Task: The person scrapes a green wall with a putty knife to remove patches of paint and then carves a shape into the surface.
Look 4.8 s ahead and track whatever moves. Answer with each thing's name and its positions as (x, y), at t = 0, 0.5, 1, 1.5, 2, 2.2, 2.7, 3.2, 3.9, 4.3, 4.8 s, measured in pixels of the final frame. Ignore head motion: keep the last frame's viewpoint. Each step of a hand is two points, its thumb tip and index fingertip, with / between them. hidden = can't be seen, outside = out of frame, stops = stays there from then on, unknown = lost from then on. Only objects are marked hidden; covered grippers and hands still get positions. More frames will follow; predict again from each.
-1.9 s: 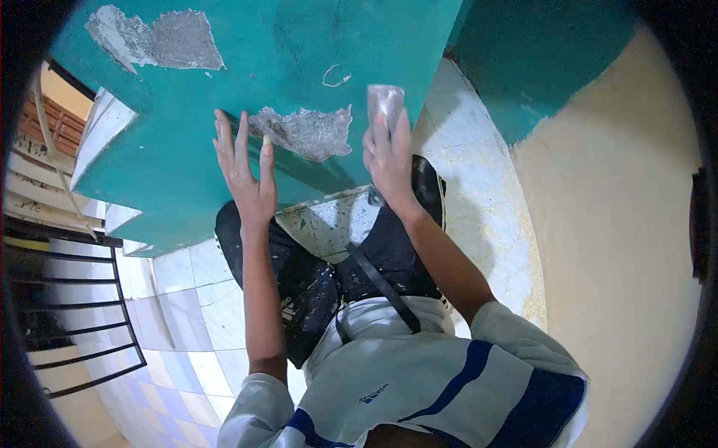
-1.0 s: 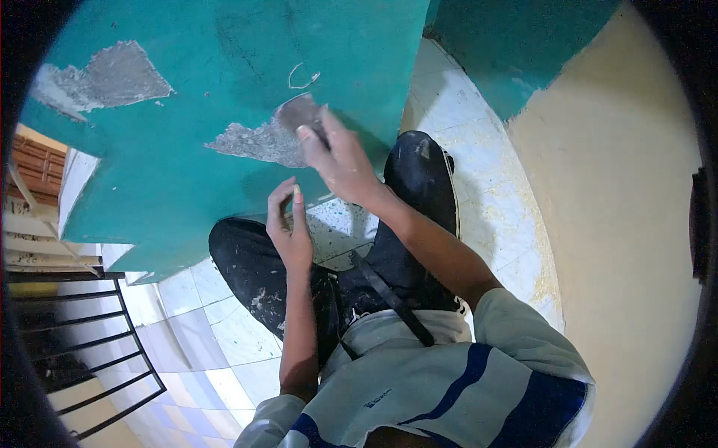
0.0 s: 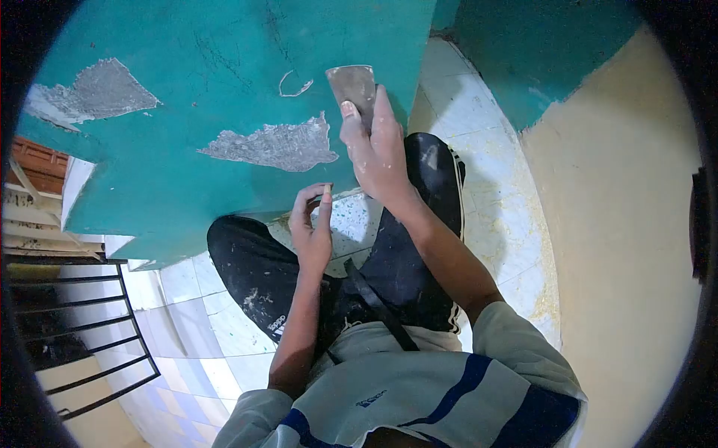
metal putty knife with black handle: (361, 114) (354, 130) (345, 119) (347, 117) (342, 115) (346, 116) (347, 116) (357, 119) (357, 115) stops
left hand: (328, 196)/(328, 190) (329, 102)/(367, 105) (324, 104)/(354, 103) (338, 104)/(362, 105) (338, 98)/(355, 106) (336, 102)/(360, 103) (338, 102)/(364, 100) (352, 101)/(377, 104) (343, 107)/(348, 114) (346, 100)/(354, 116) (343, 95)/(356, 106)
right hand: (345, 110)/(358, 99) (341, 139)/(348, 96) (341, 118)/(326, 84) (348, 123)/(325, 83) (350, 125)/(322, 83) (356, 131)/(328, 89) (357, 123)/(325, 84) (356, 128)/(331, 84) (370, 122)/(353, 100) stops

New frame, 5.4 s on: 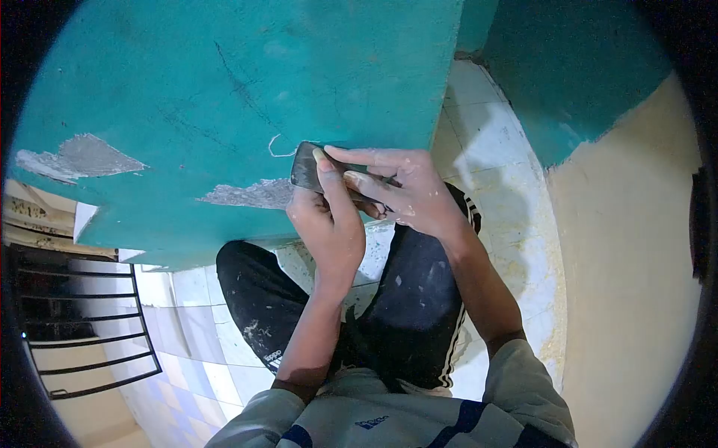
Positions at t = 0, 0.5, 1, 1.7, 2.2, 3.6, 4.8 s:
metal putty knife with black handle: (343, 183) (361, 185) (351, 180) (349, 203) (357, 197) (367, 199) (359, 171)
left hand: (331, 162)/(346, 163) (345, 161)/(365, 181) (335, 160)/(353, 165) (321, 162)/(339, 181) (340, 160)/(353, 183) (327, 164)/(360, 161) (337, 149)/(367, 156)
right hand: (351, 180)/(336, 150) (366, 181)/(350, 153) (358, 181)/(342, 154) (355, 195)/(344, 183) (370, 187)/(343, 170) (355, 185)/(379, 148) (352, 185)/(350, 143)

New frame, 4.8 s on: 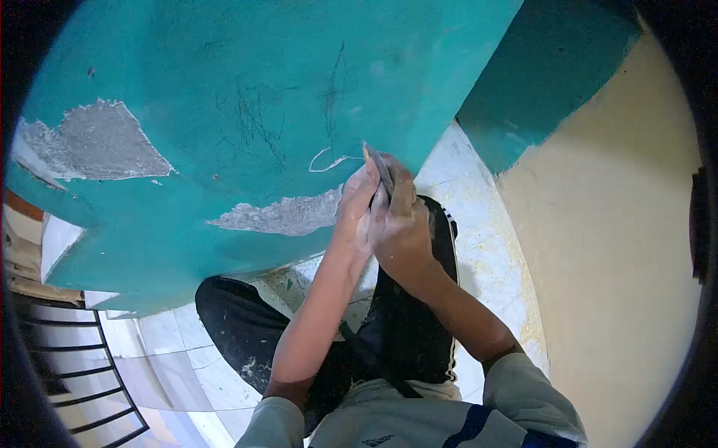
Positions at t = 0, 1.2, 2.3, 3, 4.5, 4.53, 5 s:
metal putty knife with black handle: (387, 184) (392, 193) (384, 200) (373, 208) (378, 227) stops
left hand: (368, 164)/(390, 171) (377, 168)/(399, 166) (368, 178)/(389, 175) (364, 180)/(380, 177) (365, 188)/(376, 205) (366, 187)/(375, 205) (366, 183)/(376, 198)
right hand: (378, 196)/(383, 158) (384, 206)/(391, 165) (367, 209)/(384, 176) (361, 206)/(389, 175) (382, 200)/(362, 186) (382, 198)/(362, 185) (383, 192)/(364, 186)

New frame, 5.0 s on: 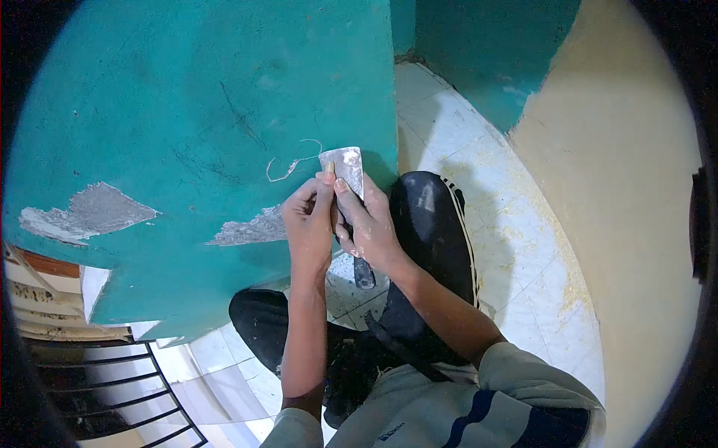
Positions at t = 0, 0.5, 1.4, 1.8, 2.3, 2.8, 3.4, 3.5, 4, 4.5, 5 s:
metal putty knife with black handle: (351, 212) (336, 221) (344, 202) (354, 189) (358, 171) (359, 170) (355, 162) (353, 159) (346, 160) (335, 155) (373, 169)
left hand: (328, 178)/(343, 189) (323, 176)/(336, 184) (323, 167)/(341, 176) (329, 164)/(349, 170) (332, 158)/(351, 154) (330, 156)/(349, 155) (327, 153)/(348, 144) (325, 154)/(346, 146) (325, 154)/(344, 141) (323, 146)/(352, 131) (336, 163)/(354, 148)
right hand: (341, 182)/(327, 181) (331, 185)/(322, 179) (331, 177)/(333, 160) (335, 179)/(349, 156) (344, 181)/(351, 148) (348, 181)/(347, 153) (346, 173)/(341, 144) (344, 171)/(339, 142) (345, 166)/(334, 144) (354, 159)/(326, 138) (358, 169)/(354, 150)

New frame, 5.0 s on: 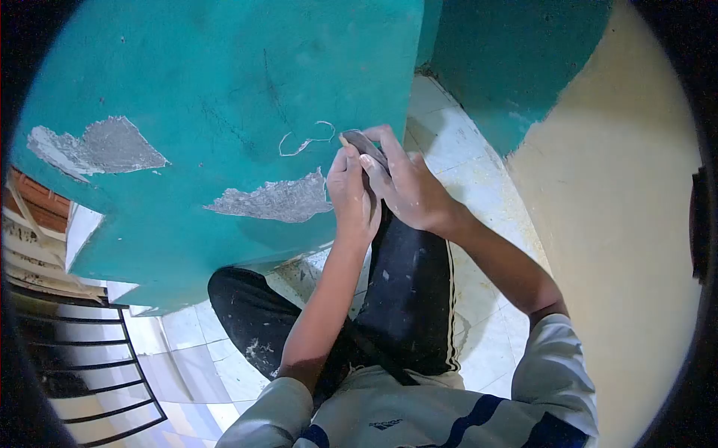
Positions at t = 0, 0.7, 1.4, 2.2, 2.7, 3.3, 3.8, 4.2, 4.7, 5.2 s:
metal putty knife with black handle: (379, 160) (369, 161) (361, 179) (347, 193) (337, 201) (320, 216) (315, 221) (311, 221) (304, 224) (340, 226)
left hand: (345, 149)/(364, 139) (344, 147)/(359, 138) (340, 152)/(351, 157) (329, 157)/(337, 168) (324, 159)/(330, 172) (315, 159)/(317, 177) (308, 156)/(311, 176) (309, 153)/(311, 172) (301, 154)/(301, 176) (311, 188)/(317, 197)
right hand: (367, 156)/(365, 139) (358, 158)/(365, 128) (344, 172)/(374, 143) (336, 166)/(351, 152) (331, 169)/(343, 151) (323, 165)/(333, 155) (318, 170)/(324, 163) (317, 170)/(318, 165) (308, 170)/(314, 163) (332, 225)/(327, 203)

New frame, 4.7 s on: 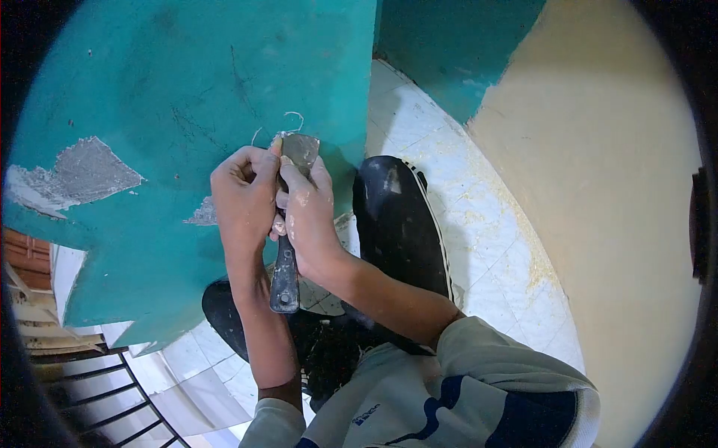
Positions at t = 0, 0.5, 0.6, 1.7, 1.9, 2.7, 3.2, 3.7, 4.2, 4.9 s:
metal putty knife with black handle: (291, 215) (326, 210) (341, 213) (439, 179) (382, 178) (324, 166) (324, 165) (319, 159) (318, 151) (323, 144)
left hand: (276, 147)/(279, 169) (291, 178)/(297, 187) (293, 181)/(299, 188) (394, 200)/(389, 162) (313, 151)/(349, 149) (302, 140)/(321, 158) (299, 137)/(319, 157) (293, 129)/(317, 153) (286, 124)/(317, 140) (292, 111)/(318, 136)
right hand: (286, 161)/(289, 154) (320, 210)/(309, 191) (341, 239)/(328, 216) (440, 193)/(429, 169) (385, 196)/(368, 174) (331, 195)/(330, 175) (328, 196)/(326, 177) (320, 190)/(322, 174) (316, 182)/(317, 161) (324, 170)/(323, 152)

